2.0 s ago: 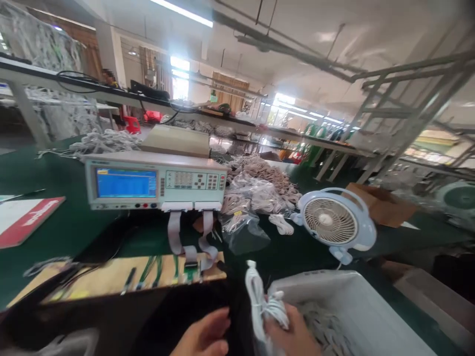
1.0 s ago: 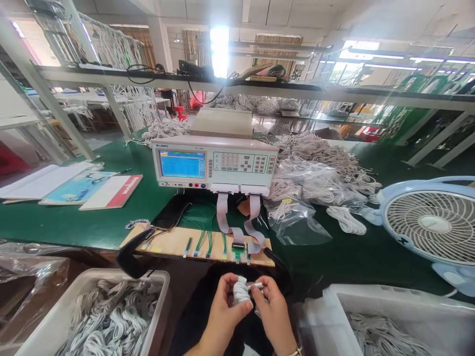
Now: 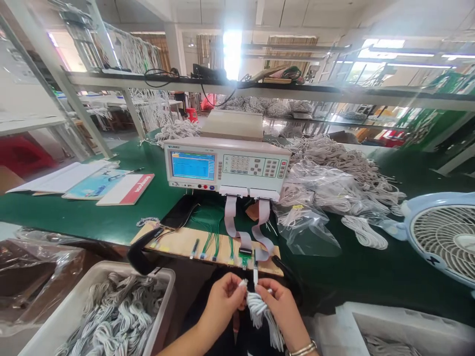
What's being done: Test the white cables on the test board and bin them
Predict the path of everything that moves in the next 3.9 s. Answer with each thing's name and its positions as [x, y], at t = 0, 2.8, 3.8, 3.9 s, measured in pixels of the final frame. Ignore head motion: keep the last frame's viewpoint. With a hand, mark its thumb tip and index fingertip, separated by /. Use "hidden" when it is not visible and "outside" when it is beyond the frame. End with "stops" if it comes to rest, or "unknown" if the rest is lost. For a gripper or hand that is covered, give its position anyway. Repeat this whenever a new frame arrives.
left hand: [247, 283]/[244, 290] [246, 310]/[251, 300] [252, 297]/[254, 298] [252, 298]/[254, 294]
right hand: [257, 284]/[255, 285] [256, 295]/[257, 293] [259, 308]/[255, 295] [261, 305]/[259, 298]

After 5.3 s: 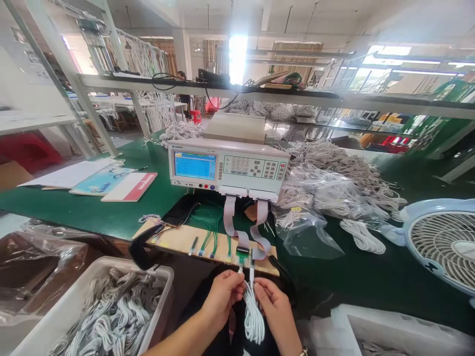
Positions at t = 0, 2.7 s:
left hand: [244, 274]/[240, 281] outside
right hand: [255, 285]/[252, 282] outside

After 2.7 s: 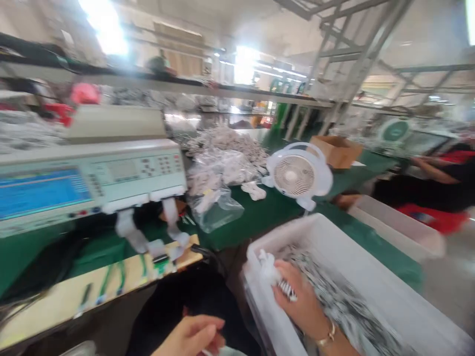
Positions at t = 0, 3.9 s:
left hand: [213, 318]/[217, 320] outside/[149, 324]
right hand: [277, 283]/[270, 266] [152, 286]/[149, 302]

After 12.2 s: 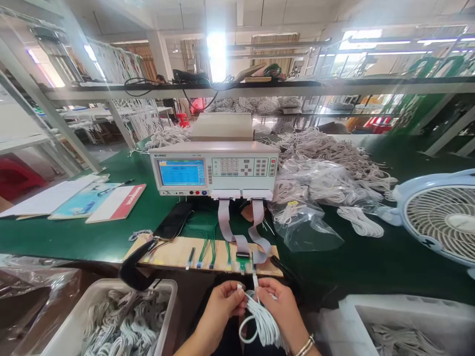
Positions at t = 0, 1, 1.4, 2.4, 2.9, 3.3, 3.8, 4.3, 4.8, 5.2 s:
coiled white cable: hidden hidden [272, 322] hidden hidden [240, 300] [248, 310] [252, 331] [252, 350] [249, 343]
left hand: [246, 290]/[244, 291] [246, 281]/[242, 291] [244, 276]/[247, 284] unknown
right hand: [255, 286]/[254, 286] [260, 299]/[259, 289] [260, 282]/[259, 289] unknown

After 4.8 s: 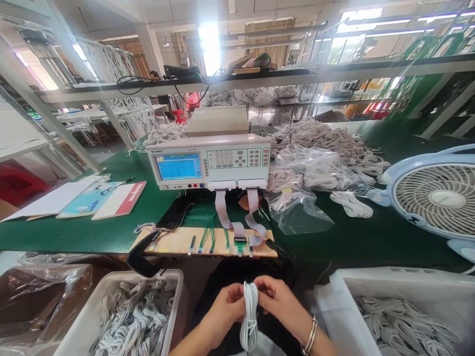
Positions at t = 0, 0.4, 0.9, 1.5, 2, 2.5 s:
coiled white cable: [249, 315] [247, 311] [246, 310] [251, 290] [254, 281] [250, 276]
left hand: [254, 297]/[254, 298] [249, 294]/[251, 296] [246, 294]/[249, 292] [248, 276]/[247, 274] [245, 272]/[244, 273] [241, 260]/[239, 268]
right hand: [254, 296]/[251, 293] [251, 294]/[252, 294] [252, 293]/[251, 295] [260, 283]/[257, 277] [253, 262]/[248, 262] [251, 266]/[246, 260]

